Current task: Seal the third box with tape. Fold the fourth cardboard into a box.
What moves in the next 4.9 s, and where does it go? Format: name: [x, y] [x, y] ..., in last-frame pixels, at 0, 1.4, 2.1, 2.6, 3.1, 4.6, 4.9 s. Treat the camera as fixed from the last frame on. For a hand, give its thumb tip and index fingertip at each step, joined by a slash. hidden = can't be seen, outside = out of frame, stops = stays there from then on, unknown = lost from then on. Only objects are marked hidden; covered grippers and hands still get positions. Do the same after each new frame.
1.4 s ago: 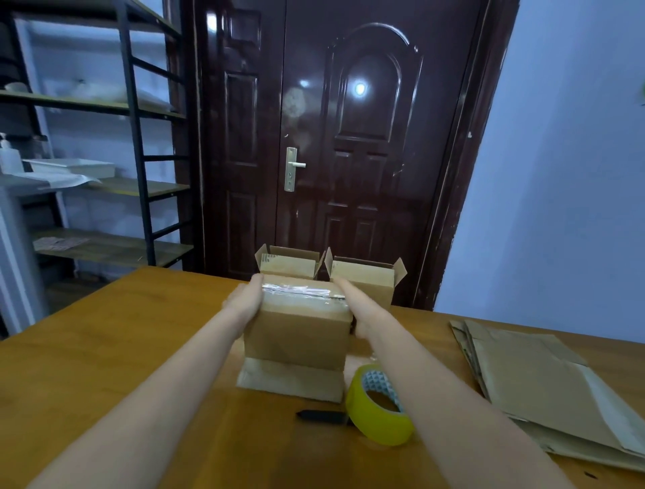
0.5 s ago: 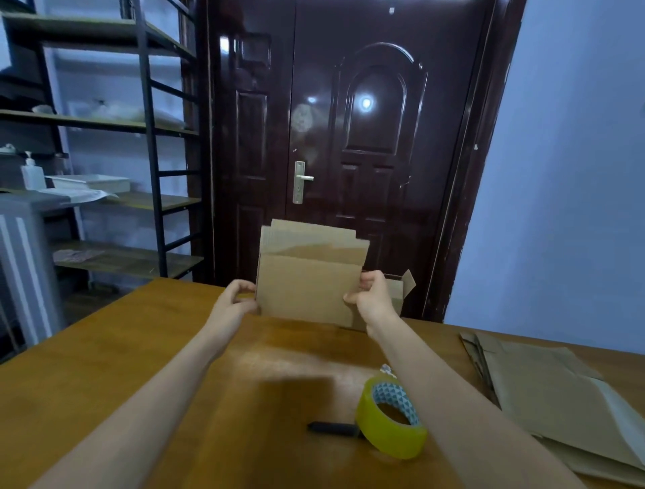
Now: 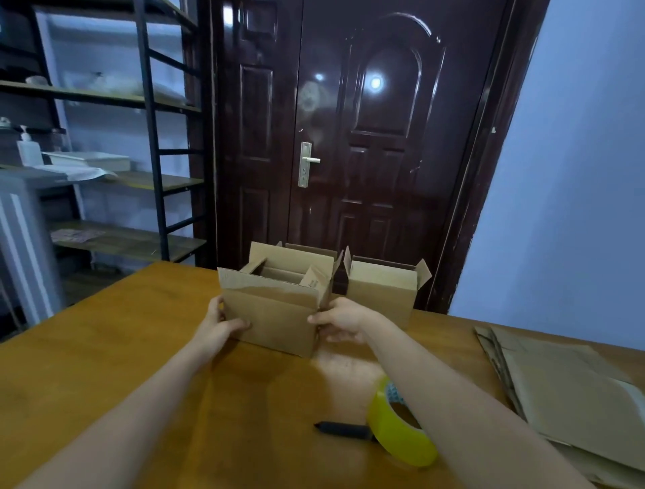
small cardboard box with taped bottom: [277, 305] [238, 289] stops
plain brown folding cardboard box: [569, 393] [569, 393] [528, 385] [529, 382] [535, 310] [360, 311] [357, 316]
left hand: [251, 321]/[234, 295] [368, 317]/[359, 291] [541, 372]/[512, 363] [547, 381]/[537, 385] [546, 316]/[550, 280] [313, 286]/[300, 263] [313, 320]/[293, 292]
right hand: [309, 322]/[315, 312] [442, 323]/[439, 306] outside outside outside [434, 310]/[432, 303] [433, 316]/[432, 306]

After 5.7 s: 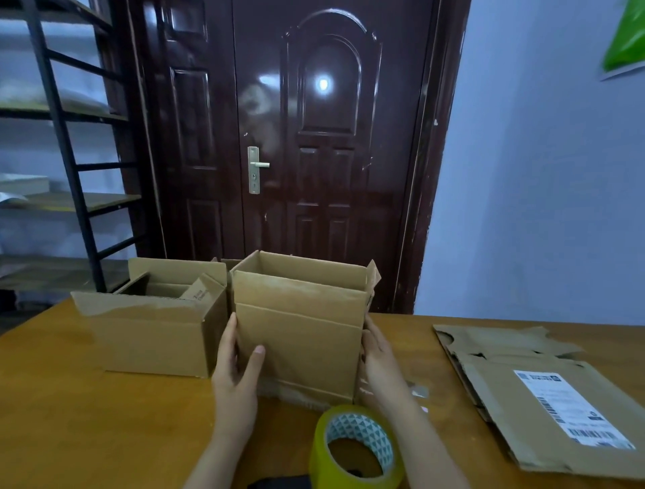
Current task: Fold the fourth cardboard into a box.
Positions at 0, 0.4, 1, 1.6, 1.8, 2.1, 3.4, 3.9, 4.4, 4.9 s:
plain brown folding cardboard box: [302, 331] [308, 332] [315, 328] [320, 327] [321, 327] [318, 327] [318, 335] [327, 335] stops
left hand: [260, 347]/[235, 313] [259, 349]/[247, 322] [260, 301]/[259, 266] [272, 292]/[267, 256] [270, 289]/[268, 256] [269, 286]/[276, 261] [253, 284]/[287, 282] [265, 288]/[304, 284] [297, 306]/[299, 272] [296, 309]/[297, 281]
right hand: [363, 324]/[357, 310] [375, 317]/[363, 313] [387, 280]/[390, 265] [367, 283]/[384, 254] [363, 279]/[383, 257] [364, 289]/[383, 260] [365, 244]/[350, 269] [398, 276]/[387, 264] [387, 287]/[360, 286] [377, 290]/[364, 287]

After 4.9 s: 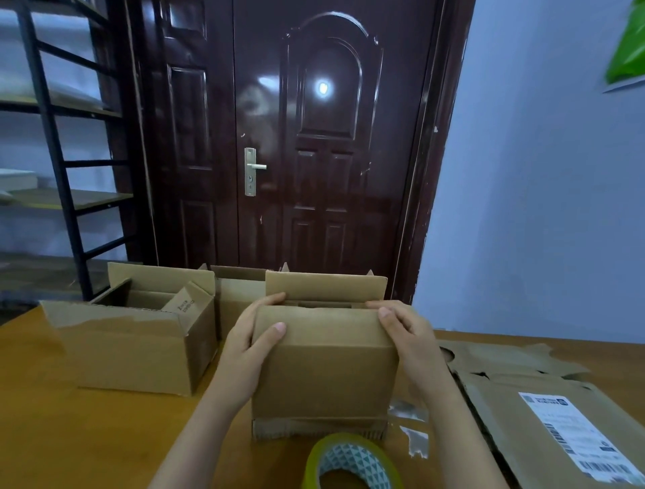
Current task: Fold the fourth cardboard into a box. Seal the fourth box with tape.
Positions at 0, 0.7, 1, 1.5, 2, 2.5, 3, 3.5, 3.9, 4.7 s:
plain brown folding cardboard box: [322, 361] [320, 362] [318, 363] [313, 362] [317, 364] [329, 386] [315, 389] [314, 393] [314, 388] [308, 403]
yellow packing tape roll: [352, 467] [352, 467] [352, 467] [352, 467] [352, 467] [352, 467] [352, 467] outside [351, 480] [342, 299]
left hand: [289, 327]/[291, 294] [276, 321]/[289, 305] [272, 321]/[283, 310] [269, 319]/[278, 308] [274, 329]/[280, 317] [291, 354]/[293, 349] [286, 345]/[308, 338] [282, 345]/[303, 342] [285, 345]/[301, 346] [267, 305]/[302, 353]
right hand: [377, 305]/[362, 302] [372, 310]/[366, 311] [371, 312]/[362, 311] [369, 317]/[361, 311] [373, 322]/[362, 315] [381, 343]/[371, 340] [372, 341]/[361, 344] outside/[311, 448] outside/[322, 401] [330, 346]/[328, 283]

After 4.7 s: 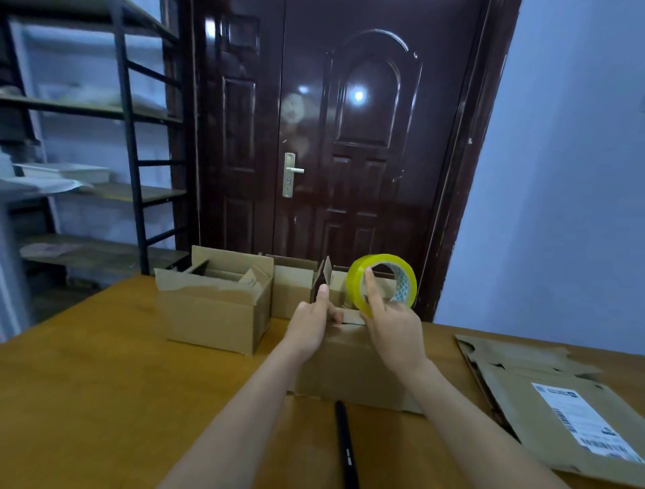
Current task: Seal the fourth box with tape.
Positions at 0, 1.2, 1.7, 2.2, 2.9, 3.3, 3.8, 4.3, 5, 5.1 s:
yellow packing tape roll: [381, 285] [370, 305] [438, 304] [442, 307] [445, 324] [444, 333] [453, 335] [437, 352] [441, 357] [442, 357]
left hand: [321, 285]/[346, 326] [336, 317]/[336, 326] [336, 309]/[330, 322] [311, 293]/[318, 305] [305, 292]/[307, 301] [306, 294]/[306, 298] [297, 290]/[302, 297] [296, 292]/[302, 300] [296, 295]/[306, 306] [296, 298]/[304, 309]
right hand: [369, 323]/[371, 270] [371, 293]/[383, 268] [470, 319]/[447, 292] [463, 293]/[441, 273] [451, 302]/[435, 290] [444, 320]/[432, 298] [448, 314]/[431, 301] [438, 334]/[420, 317] [438, 340]/[419, 319] [440, 341]/[421, 319]

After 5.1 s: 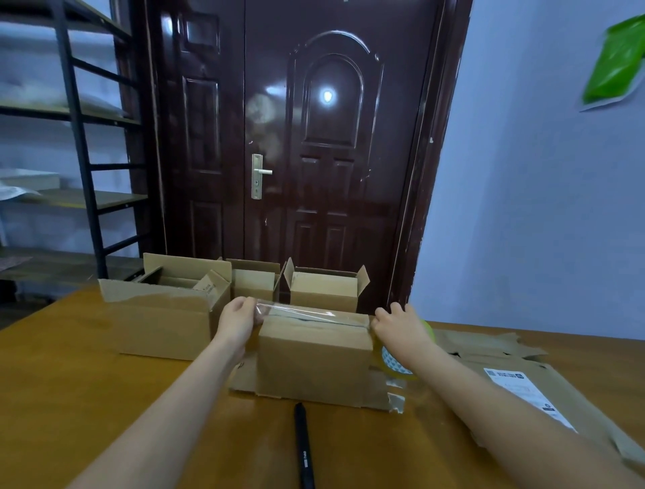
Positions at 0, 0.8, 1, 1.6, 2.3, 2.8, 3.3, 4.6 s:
yellow packing tape roll: [402, 350] [391, 359] [391, 360] [395, 361] [383, 356] [381, 358] [390, 364] [397, 365]
black utility knife: [303, 448] [303, 448] [303, 448] [303, 448] [303, 448] [303, 448] [303, 448] [410, 368]
left hand: [254, 302]/[261, 313] [266, 323]/[275, 334] [262, 327]/[266, 331] [289, 280]/[293, 264] [332, 318]/[341, 298] [357, 326]/[369, 330] [358, 327]/[369, 334] [362, 325]/[378, 337]
right hand: [397, 335]/[379, 315] [384, 340]/[371, 318] [384, 341]/[371, 317] [386, 342]/[369, 317] [394, 350]/[388, 317] [388, 345]/[382, 315] [393, 354]/[383, 321] [408, 394]/[400, 374]

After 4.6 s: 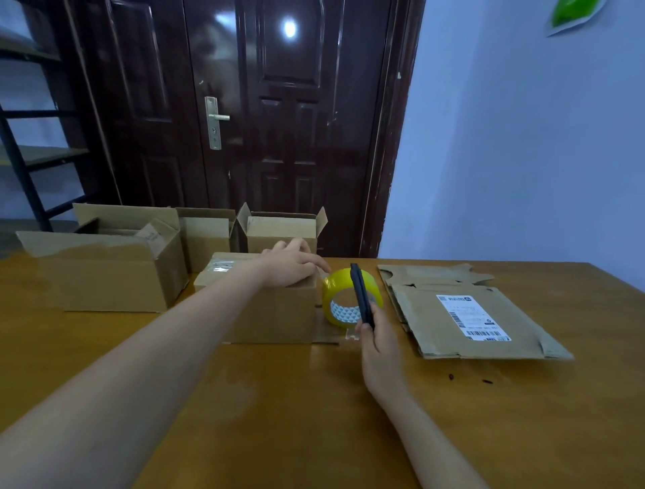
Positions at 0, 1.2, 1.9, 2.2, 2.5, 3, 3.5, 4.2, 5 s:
yellow packing tape roll: [350, 297] [350, 297] [350, 297] [350, 297] [350, 297] [350, 297] [352, 298] [351, 301] [348, 331]
black utility knife: [362, 297] [344, 299] [337, 293] [343, 304] [352, 319] [273, 376] [269, 372] stops
left hand: [316, 261]/[333, 272] [328, 256]/[344, 273] [324, 255]/[342, 272] [325, 257]/[341, 272] [327, 255]/[343, 271] [312, 256]/[320, 261] stops
right hand: [359, 320]/[352, 303] [343, 302]/[338, 297] [338, 288]/[340, 291] [346, 301]/[344, 298] [354, 314]/[357, 323] [283, 377]/[272, 360] [323, 284]/[343, 253] [338, 273]/[338, 264] [343, 331]/[339, 317]

